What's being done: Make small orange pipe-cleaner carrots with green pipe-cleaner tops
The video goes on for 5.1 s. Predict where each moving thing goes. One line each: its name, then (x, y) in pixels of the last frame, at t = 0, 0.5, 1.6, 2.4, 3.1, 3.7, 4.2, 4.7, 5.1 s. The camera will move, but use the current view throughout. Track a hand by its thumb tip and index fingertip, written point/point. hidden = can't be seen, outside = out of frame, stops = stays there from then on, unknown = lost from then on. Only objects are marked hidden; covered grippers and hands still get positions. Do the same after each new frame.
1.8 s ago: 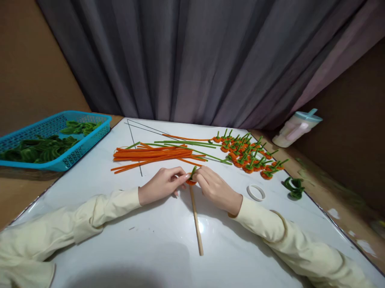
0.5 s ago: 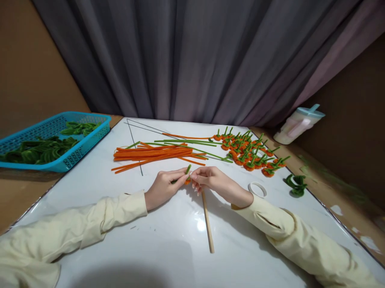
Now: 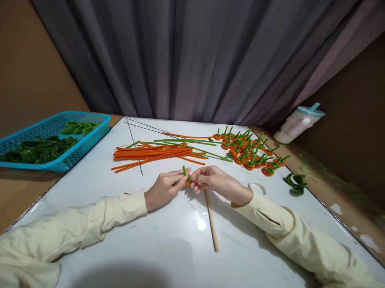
left hand: (188, 178)/(191, 187) (187, 179)/(193, 181) (193, 172)/(195, 178) (189, 176)/(191, 168) (191, 176)/(194, 173) (193, 181)/(198, 177) (196, 185)/(197, 180) (191, 175)/(195, 170) (189, 174)/(191, 164)
right hand: (191, 179)/(192, 182) (188, 181)/(190, 183) (199, 187)/(198, 192) (191, 172)/(195, 180) (198, 178)/(196, 179) (204, 183)/(201, 180) (201, 180)/(198, 181) (199, 165)/(199, 168) (188, 182)/(189, 186)

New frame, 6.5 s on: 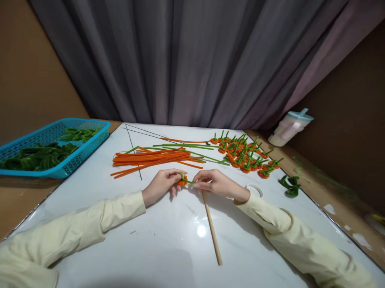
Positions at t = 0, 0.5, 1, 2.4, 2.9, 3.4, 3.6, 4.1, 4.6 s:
orange pipe-cleaner carrot with green top: (183, 181) (177, 170) (179, 170) (184, 179) (186, 182) (187, 181) (187, 180) (183, 175) (186, 189)
wooden stick: (211, 227) (204, 225) hidden (209, 210) hidden hidden hidden (199, 177) (193, 177)
left hand: (185, 176)/(187, 175) (177, 167)/(177, 166) (180, 166)/(180, 162) (185, 176)/(185, 172) (189, 179)/(188, 178) (188, 179)/(189, 175) (188, 180)/(190, 175) (181, 174)/(184, 172) (183, 185)/(191, 183)
right hand: (192, 186)/(194, 186) (208, 198)/(208, 192) (207, 199)/(198, 194) (188, 183)/(182, 178) (206, 199)/(185, 178) (210, 197)/(187, 177) (208, 196)/(185, 175) (206, 180)/(203, 179) (200, 193)/(192, 187)

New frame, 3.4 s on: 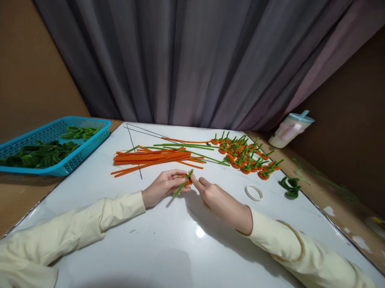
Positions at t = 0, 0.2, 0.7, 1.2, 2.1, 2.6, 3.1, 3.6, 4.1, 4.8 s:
orange pipe-cleaner carrot with green top: (187, 181) (187, 180) (184, 174) (186, 188) (189, 188) (191, 189) (192, 182) (190, 190) (193, 192) (190, 190)
left hand: (189, 179)/(190, 175) (189, 180)/(190, 174) (181, 174)/(185, 171) (184, 185)/(191, 183) (191, 189)/(195, 182) (194, 191)/(196, 184) (193, 189)/(186, 199) (198, 198)/(196, 206) (193, 189)/(198, 186) (188, 186)/(193, 180)
right hand: (210, 197)/(187, 177) (208, 196)/(185, 175) (206, 180)/(203, 179) (200, 193)/(193, 186) (205, 187)/(197, 189) (205, 189)/(196, 192) (207, 182)/(197, 184) (193, 183)/(199, 190) (195, 188)/(199, 194) (192, 195)/(194, 201)

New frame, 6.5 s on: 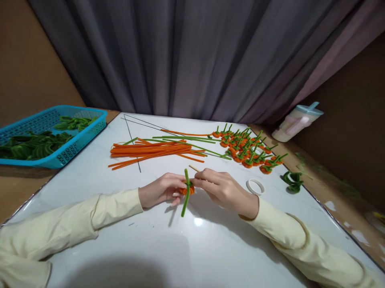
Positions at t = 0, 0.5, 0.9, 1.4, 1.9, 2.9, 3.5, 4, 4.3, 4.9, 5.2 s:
orange pipe-cleaner carrot with green top: (188, 188) (187, 186) (190, 186) (189, 189) (192, 174) (192, 179) (194, 173) (197, 179) (195, 179) (194, 184) (197, 187)
left hand: (188, 187)/(195, 189) (187, 180)/(191, 186) (192, 187)/(197, 185) (191, 191)/(198, 187) (189, 175)/(182, 188) (191, 185)/(189, 185) (194, 182)/(189, 194) (194, 181)/(189, 195) (190, 179)/(189, 187) (185, 189)/(191, 194) (186, 187)/(190, 193)
right hand: (202, 183)/(191, 184) (201, 193)/(195, 191) (201, 192)/(197, 192) (203, 186)/(197, 194) (201, 187)/(196, 182) (202, 183)/(199, 187) (208, 179)/(203, 184) (206, 181)/(203, 185) (204, 179)/(200, 186) (200, 179)/(203, 188) (207, 187)/(202, 190)

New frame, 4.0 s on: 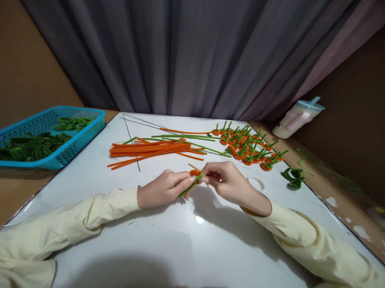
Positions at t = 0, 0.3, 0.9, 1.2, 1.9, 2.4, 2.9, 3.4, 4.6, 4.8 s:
orange pipe-cleaner carrot with green top: (196, 177) (194, 177) (194, 183) (196, 185) (194, 184) (189, 185) (188, 178) (193, 186) stops
left hand: (193, 179)/(188, 193) (190, 177)/(188, 185) (184, 187)/(191, 192) (185, 186)/(190, 191) (196, 178)/(195, 178) (191, 176)/(198, 181) (189, 172)/(193, 175) (193, 182)/(200, 181) (199, 191)/(198, 182) (199, 187)/(197, 183)
right hand: (205, 179)/(202, 183) (203, 177)/(199, 184) (200, 177)/(202, 186) (207, 185)/(201, 188) (205, 179)/(203, 183) (198, 178)/(195, 182) (205, 178)/(204, 175) (205, 184)/(197, 182) (203, 188)/(200, 190) (203, 189)/(199, 189)

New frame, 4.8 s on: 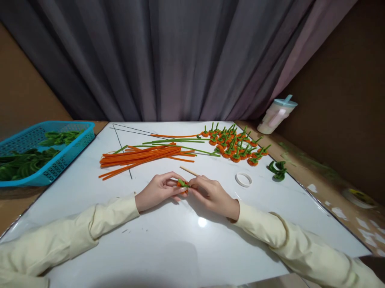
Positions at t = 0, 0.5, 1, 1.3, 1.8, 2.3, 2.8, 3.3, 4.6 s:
orange pipe-cleaner carrot with green top: (183, 186) (183, 188) (182, 187) (183, 188) (183, 191) (179, 180) (176, 175) stops
wooden stick: (193, 174) (193, 174) (193, 174) (193, 174) (193, 174) (195, 178) (196, 180) (202, 174) (211, 202)
left hand: (186, 188)/(186, 184) (186, 188)/(184, 185) (185, 191)/(181, 187) (185, 190)/(183, 186) (184, 187)/(190, 188) (185, 185)/(183, 174) (181, 180)/(179, 172) (182, 183)/(179, 173) (184, 180)/(182, 178)
right hand: (191, 189)/(188, 190) (193, 192)/(189, 197) (194, 193)/(188, 194) (193, 196)/(190, 198) (198, 187)/(188, 184) (198, 177)/(190, 168) (204, 184)/(203, 181) (211, 179)/(203, 173) (189, 186)/(180, 174)

